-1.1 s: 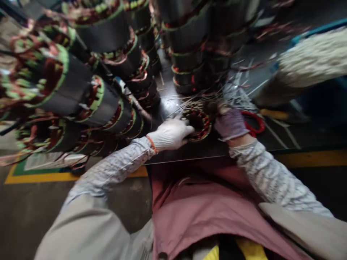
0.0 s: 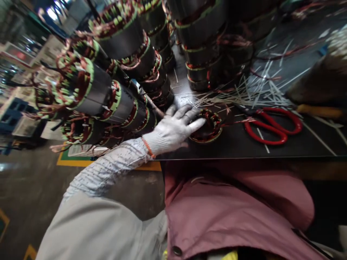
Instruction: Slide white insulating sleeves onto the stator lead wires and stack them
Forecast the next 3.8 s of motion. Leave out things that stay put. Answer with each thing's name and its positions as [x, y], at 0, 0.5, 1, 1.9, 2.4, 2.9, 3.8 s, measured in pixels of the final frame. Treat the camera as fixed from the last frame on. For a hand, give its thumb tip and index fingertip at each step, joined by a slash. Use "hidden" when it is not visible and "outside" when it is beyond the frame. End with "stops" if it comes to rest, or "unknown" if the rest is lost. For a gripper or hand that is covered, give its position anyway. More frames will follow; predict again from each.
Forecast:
copper-wound stator: [206, 126] [216, 114] [214, 114] [213, 114] [214, 115] [218, 118] [211, 115]
white insulating sleeve: hidden [234, 143] [226, 148] [226, 135] [226, 139] [276, 110] [276, 110]
left hand: [184, 139]/[197, 128] [217, 134]/[214, 127] [209, 134]/[216, 114] [218, 128]/[222, 128] [214, 132]/[222, 117] [210, 139]/[213, 115] [193, 127]/[199, 128]

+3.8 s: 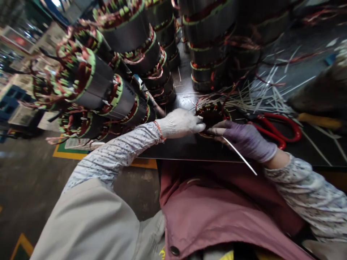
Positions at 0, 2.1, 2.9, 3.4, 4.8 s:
copper-wound stator: [212, 117] [216, 123] [218, 122] [217, 122] [213, 127]
white insulating sleeve: hidden [237, 148] [219, 140] [223, 144] [295, 119]
left hand: [193, 128]/[199, 129] [210, 135]/[217, 135] [217, 140]/[220, 123] [218, 137]/[223, 137] [194, 134]/[210, 134]
right hand: [212, 138]/[206, 133] [265, 187]/[261, 187] [223, 157]/[221, 154] [221, 142]/[221, 144] outside

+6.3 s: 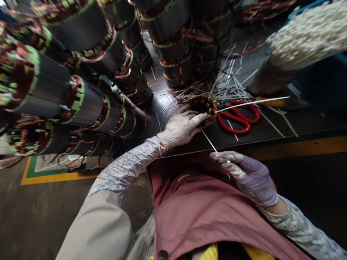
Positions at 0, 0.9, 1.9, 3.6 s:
copper-wound stator: [201, 112] [197, 109] [190, 109] [185, 108]
white insulating sleeve: [210, 142] [206, 138] [207, 130] [216, 135]
left hand: [201, 128]/[206, 115] [200, 126]/[204, 116] [198, 126]/[206, 123] [193, 137]/[196, 119]
right hand: [222, 163]/[218, 159] [208, 137]/[208, 138] [199, 127]/[202, 130] [248, 111]/[249, 106]

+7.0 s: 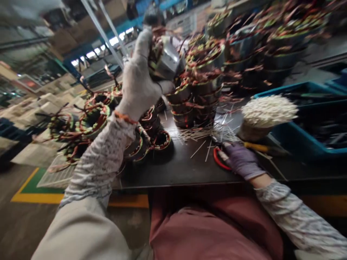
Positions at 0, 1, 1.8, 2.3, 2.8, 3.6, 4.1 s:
copper-wound stator: [164, 58] [189, 159] [190, 154] [193, 153] stops
white insulating sleeve: hidden hidden hidden hidden [208, 173] [204, 178] [200, 165]
left hand: [176, 86]/[161, 31] [163, 176]/[171, 172] [188, 167]/[191, 160] [185, 165]/[192, 157] [194, 166]/[199, 158] [193, 164]/[198, 154] [193, 164]/[196, 150]
right hand: [220, 152]/[222, 149] [189, 171]/[184, 159] [230, 140]/[229, 138] unknown

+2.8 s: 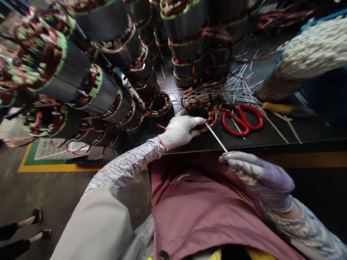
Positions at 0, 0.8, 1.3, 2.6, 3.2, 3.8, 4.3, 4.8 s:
white insulating sleeve: [216, 138] [213, 143] [210, 128] hidden hidden [256, 93] stops
left hand: [199, 132]/[205, 123] [197, 130]/[204, 118] [198, 129]/[202, 113] [201, 134]/[207, 116] [188, 133]/[192, 119] [192, 127]/[201, 119] [194, 127]/[201, 127] [203, 128]/[211, 121]
right hand: [231, 165]/[223, 157] [232, 164]/[228, 156] [214, 143]/[211, 139] unknown

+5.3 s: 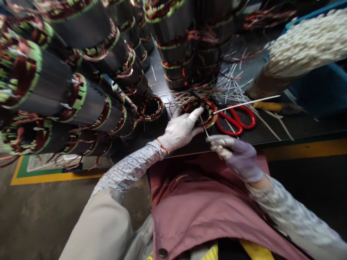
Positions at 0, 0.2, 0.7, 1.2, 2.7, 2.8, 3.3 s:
white insulating sleeve: [205, 129] [208, 131] [208, 134] [209, 132] [236, 127] stops
left hand: [200, 128]/[202, 112] [200, 126]/[201, 112] [203, 126]/[209, 125] [202, 128]/[209, 126] [190, 131]/[203, 124] [191, 132]/[201, 121] [185, 126]/[199, 124]
right hand: [213, 146]/[213, 144] [207, 135]/[206, 132] [203, 133]/[205, 137] [201, 134]/[204, 137] [287, 65]/[302, 63] unknown

